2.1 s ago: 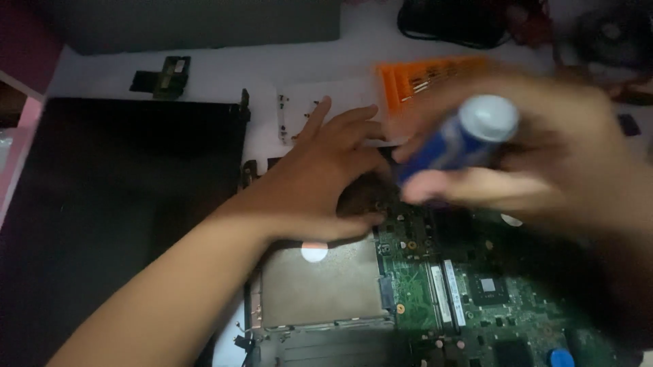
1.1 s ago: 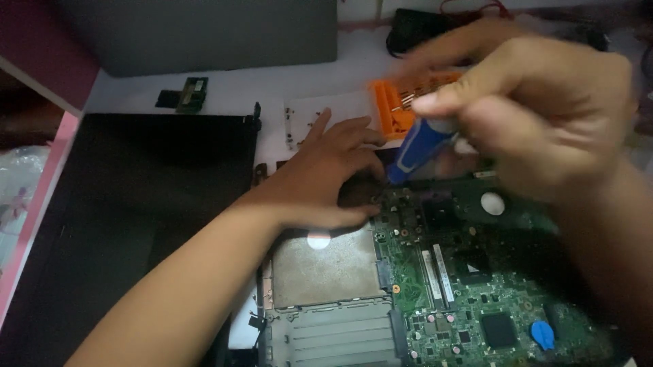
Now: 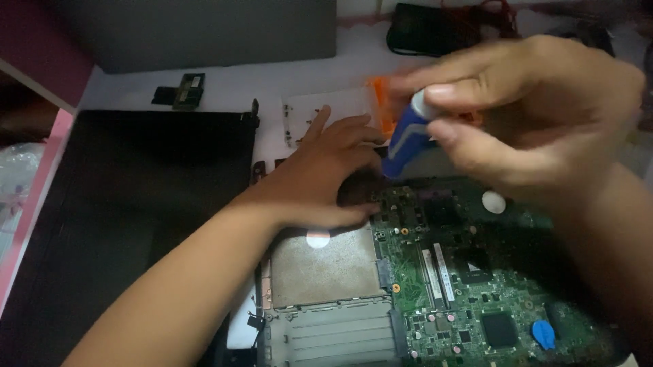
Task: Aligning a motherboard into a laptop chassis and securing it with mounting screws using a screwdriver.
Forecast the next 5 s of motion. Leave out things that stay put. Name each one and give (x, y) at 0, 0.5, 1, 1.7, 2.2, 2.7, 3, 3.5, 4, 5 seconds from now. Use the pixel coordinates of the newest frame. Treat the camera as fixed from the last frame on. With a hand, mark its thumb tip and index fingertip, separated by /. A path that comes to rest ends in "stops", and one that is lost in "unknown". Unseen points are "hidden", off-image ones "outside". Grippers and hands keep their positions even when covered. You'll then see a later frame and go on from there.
blue-handled screwdriver: (406, 143) (418, 146) (407, 142) (413, 145) (403, 140) (417, 145) (408, 148) (415, 150) (399, 155) (453, 55)
left hand: (375, 216)/(384, 178) (374, 215)/(381, 181) (376, 215)/(383, 180) (373, 215)/(384, 177) (375, 215)/(385, 175) (375, 214)/(384, 176) (376, 214)/(384, 177) (375, 216)/(383, 178) (377, 216)/(393, 165) (381, 210)/(319, 59)
right hand: (432, 121)/(441, 90) (428, 144)/(444, 82) (436, 130)/(433, 90) (421, 151)/(429, 94) (418, 135)/(433, 93) (438, 153)/(431, 99) (430, 154)/(438, 110) (423, 151)/(442, 104) (398, 173)/(420, 129) (485, 31)/outside

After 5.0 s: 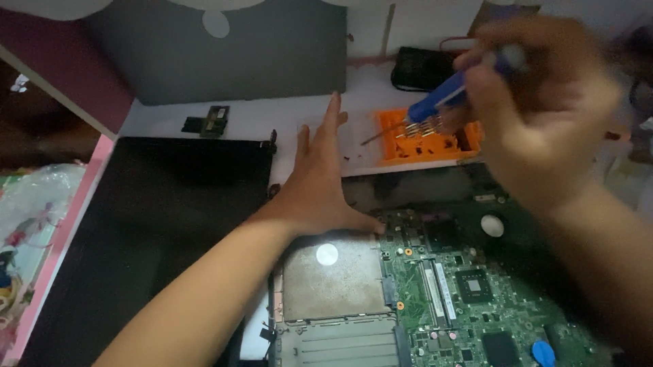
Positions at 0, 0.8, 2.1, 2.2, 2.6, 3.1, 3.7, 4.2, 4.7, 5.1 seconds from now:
blue-handled screwdriver: (441, 99) (382, 134) (464, 90) (460, 93) (455, 97) (445, 112) (430, 142) (447, 143) (507, 133) (491, 137)
tiny mounting screw: hidden hidden (359, 150) (359, 151) (359, 154) (363, 166) (365, 172) (371, 173) (377, 177) (376, 181)
left hand: (385, 228)/(331, 96) (363, 177)/(305, 92) (360, 170)/(361, 151) (360, 167)/(362, 151) (357, 163)/(361, 158) (361, 173)/(364, 169) (361, 179)/(364, 176) (366, 179)/(366, 174) (372, 188)/(373, 182) (374, 190)/(373, 181)
right hand: (465, 81)/(482, 45) (391, 149)/(399, 118) (516, 40)/(513, 38) (512, 42)/(508, 41) (499, 49)/(495, 44) (472, 79)/(478, 47) (417, 182)/(449, 116) (450, 164)/(467, 118) (569, 131)/(549, 89) (543, 132)/(533, 90)

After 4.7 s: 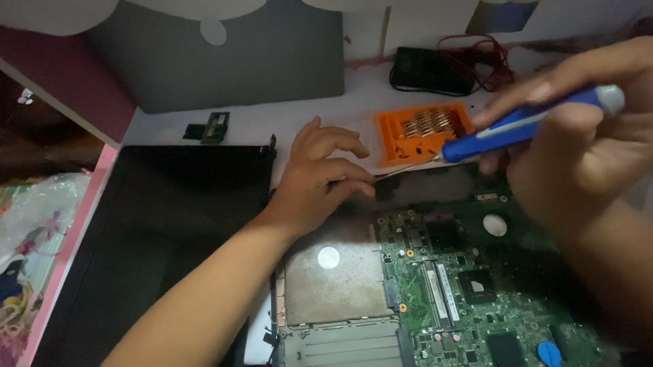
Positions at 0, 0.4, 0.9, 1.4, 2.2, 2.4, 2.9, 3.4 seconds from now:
blue-handled screwdriver: (500, 135) (484, 138) (461, 168) (493, 119) (477, 137) (474, 139) (472, 147) (459, 167)
left hand: (371, 190)/(371, 185) (373, 193)/(371, 184) (372, 190)/(371, 182) (381, 224)/(385, 163) (384, 235)/(391, 219) (383, 236)/(390, 221) stops
right hand: (560, 132)/(541, 89) (534, 133)/(525, 90) (487, 214)/(459, 140) (528, 114)/(518, 67) (501, 144)/(483, 89) (496, 147)/(480, 94) (492, 160)/(471, 105) (480, 187)/(452, 137)

